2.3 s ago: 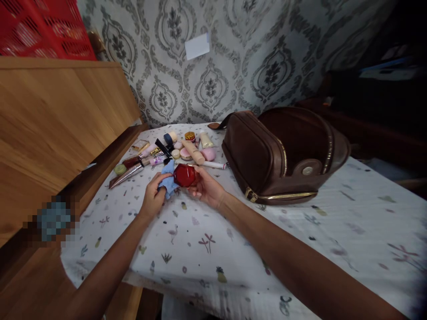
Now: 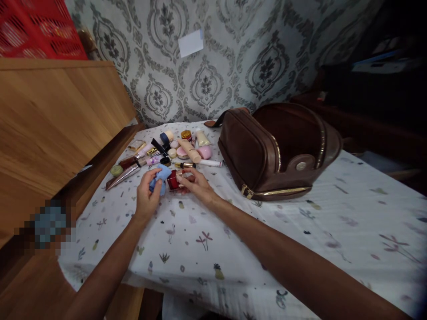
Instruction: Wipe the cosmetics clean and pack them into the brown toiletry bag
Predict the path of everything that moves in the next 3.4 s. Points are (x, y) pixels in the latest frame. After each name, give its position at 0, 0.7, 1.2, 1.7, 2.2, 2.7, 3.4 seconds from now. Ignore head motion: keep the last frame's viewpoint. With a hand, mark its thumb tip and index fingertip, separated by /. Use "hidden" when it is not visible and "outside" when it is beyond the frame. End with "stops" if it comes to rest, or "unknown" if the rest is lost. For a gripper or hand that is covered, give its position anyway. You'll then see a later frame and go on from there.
blue cleaning cloth: (160, 178) (164, 185) (162, 186) (171, 178) (164, 181) stops
red jar with rose-gold lid: (175, 181) (179, 178) (178, 176) (177, 186) (177, 183) (176, 174) (172, 172)
left hand: (161, 179)/(161, 170) (165, 183)/(167, 176) (160, 179)/(162, 174) (166, 186)/(174, 181) (159, 182)/(166, 181) (162, 170)/(174, 179) (168, 168)/(165, 166)
right hand: (174, 176)/(179, 172) (181, 168)/(181, 171) (172, 187)/(178, 164) (171, 196)/(174, 181) (171, 194)/(173, 178) (173, 183)/(179, 172) (168, 186)/(165, 152)

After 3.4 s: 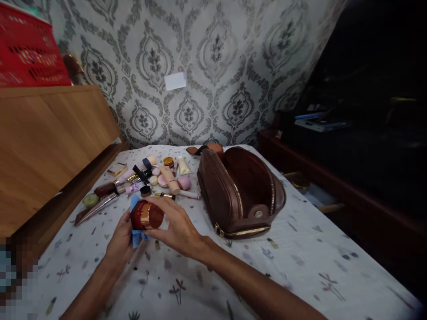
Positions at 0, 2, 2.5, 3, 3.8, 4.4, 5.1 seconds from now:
blue cleaning cloth: (137, 227) (231, 236) (224, 237) (224, 235) (181, 227) (167, 218) (165, 217)
long peach cosmetic tube: (169, 180) (169, 180) (169, 180) (169, 180) (169, 180) (168, 178) (176, 172)
left hand: (143, 211)/(142, 205) (226, 236)/(240, 227) (215, 240)/(231, 233) (217, 239)/(230, 233) (174, 226)/(184, 221) (159, 219)/(168, 215) (159, 217)/(168, 213)
right hand: (141, 235)/(140, 199) (209, 164)/(212, 161) (211, 168)/(214, 165) unknown

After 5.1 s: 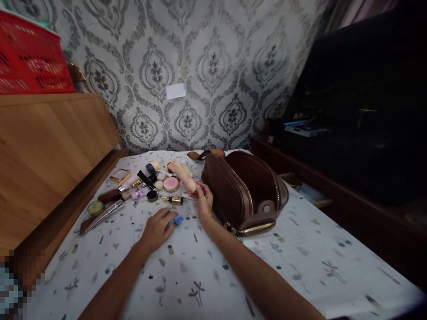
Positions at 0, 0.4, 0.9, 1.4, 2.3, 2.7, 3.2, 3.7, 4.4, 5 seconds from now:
blue cleaning cloth: (176, 220) (176, 219) (177, 217) (171, 220) (162, 210) (124, 187) (135, 184) (192, 184) (169, 185) (152, 212)
long peach cosmetic tube: (183, 176) (196, 175) (174, 188) (152, 203) (153, 197) (157, 207) stops
pink round jar: (190, 186) (190, 186) (190, 186) (190, 186) (190, 186) (190, 186) (190, 186) (185, 187) (175, 189) (177, 209)
left hand: (170, 221)/(178, 217) (170, 219)/(178, 215) (170, 219)/(178, 216) (170, 222)/(178, 214) (158, 211)/(164, 206) (123, 189)/(125, 185) (134, 186)/(138, 181) (193, 188)/(189, 179) (179, 192)/(173, 181) (152, 205)/(157, 199)
right hand: (197, 185)/(196, 184) (199, 185)/(199, 180) (179, 198)/(178, 191) (171, 206)/(168, 197) (171, 207)/(167, 211) (172, 211)/(170, 219) (173, 210)/(171, 218) (176, 207)/(173, 215) (172, 210)/(169, 211) (179, 205)/(176, 205)

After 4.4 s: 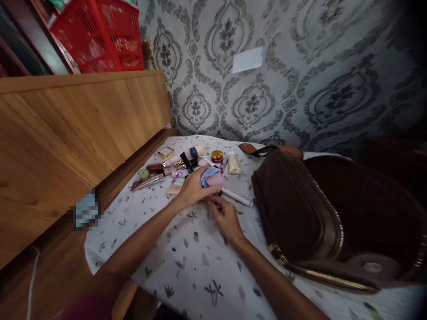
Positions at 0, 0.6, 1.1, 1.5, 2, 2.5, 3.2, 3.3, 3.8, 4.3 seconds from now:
blue cleaning cloth: (209, 175) (185, 195) (193, 203) (195, 206) (197, 207) (199, 207) (194, 202) (196, 203) (191, 205) (194, 207)
pink round jar: (215, 180) (211, 203) (208, 208) (211, 203) (215, 201) (214, 202) (207, 207) (209, 206) (206, 207) (208, 210)
left hand: (219, 185)/(214, 172) (186, 189)/(193, 185) (196, 197)/(199, 201) (198, 202)/(198, 206) (197, 205)/(204, 201) (197, 208)/(205, 206) (197, 203)/(202, 192) (204, 215)/(203, 189) (204, 217)/(199, 196) (205, 221)/(203, 196)
right hand: (206, 201)/(202, 201) (215, 199)/(211, 197) (212, 206)/(204, 199) (211, 205)/(210, 196) (219, 195)/(209, 198) (220, 193)/(208, 200) (207, 211)/(206, 199) (211, 207)/(207, 199) (205, 214)/(206, 200) (214, 204)/(205, 206)

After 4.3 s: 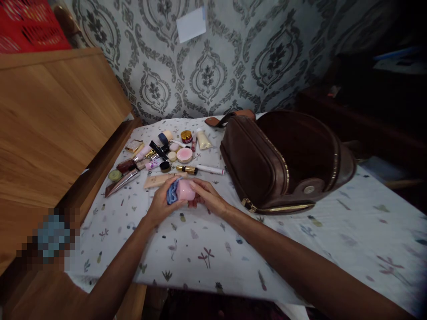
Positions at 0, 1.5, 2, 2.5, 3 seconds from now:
blue cleaning cloth: (173, 191) (176, 189) (173, 200) (166, 200) (246, 168)
pink round jar: (186, 189) (190, 187) (186, 189) (182, 196) (334, 106)
left hand: (186, 200)/(179, 178) (184, 194)/(181, 181) (185, 197)/(186, 185) (175, 197)/(175, 182) (262, 170)/(263, 166)
right hand: (189, 182)/(183, 187) (181, 199)/(185, 178) (179, 201)/(183, 177) (185, 207)/(176, 181) (313, 119)/(317, 84)

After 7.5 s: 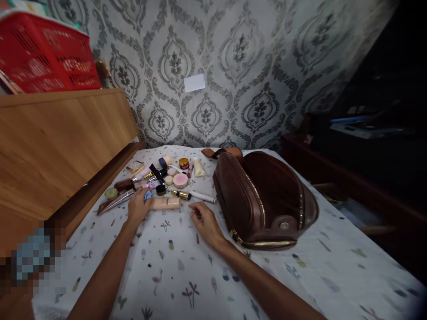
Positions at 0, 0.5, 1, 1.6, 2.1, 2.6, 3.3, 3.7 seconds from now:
blue cleaning cloth: (148, 195) (163, 175) (169, 177) (187, 166) (179, 173) (173, 209) (179, 198) (179, 214)
small dark red jar with gold lid: (184, 164) (184, 164) (184, 164) (185, 163) (182, 169) (186, 212) (187, 215) (189, 220)
left hand: (149, 196)/(152, 193) (163, 178)/(166, 169) (167, 178)/(169, 171) (185, 168)/(190, 159) (182, 175)/(185, 164) (179, 206)/(182, 198) (182, 197)/(187, 194) (187, 210)/(188, 214)
right hand: (193, 214)/(186, 209) (193, 214)/(187, 211) (194, 215)/(187, 211) (192, 216)/(186, 212) (191, 212)/(189, 199) (182, 223)/(185, 200) (184, 225)/(186, 211) (186, 230)/(186, 216)

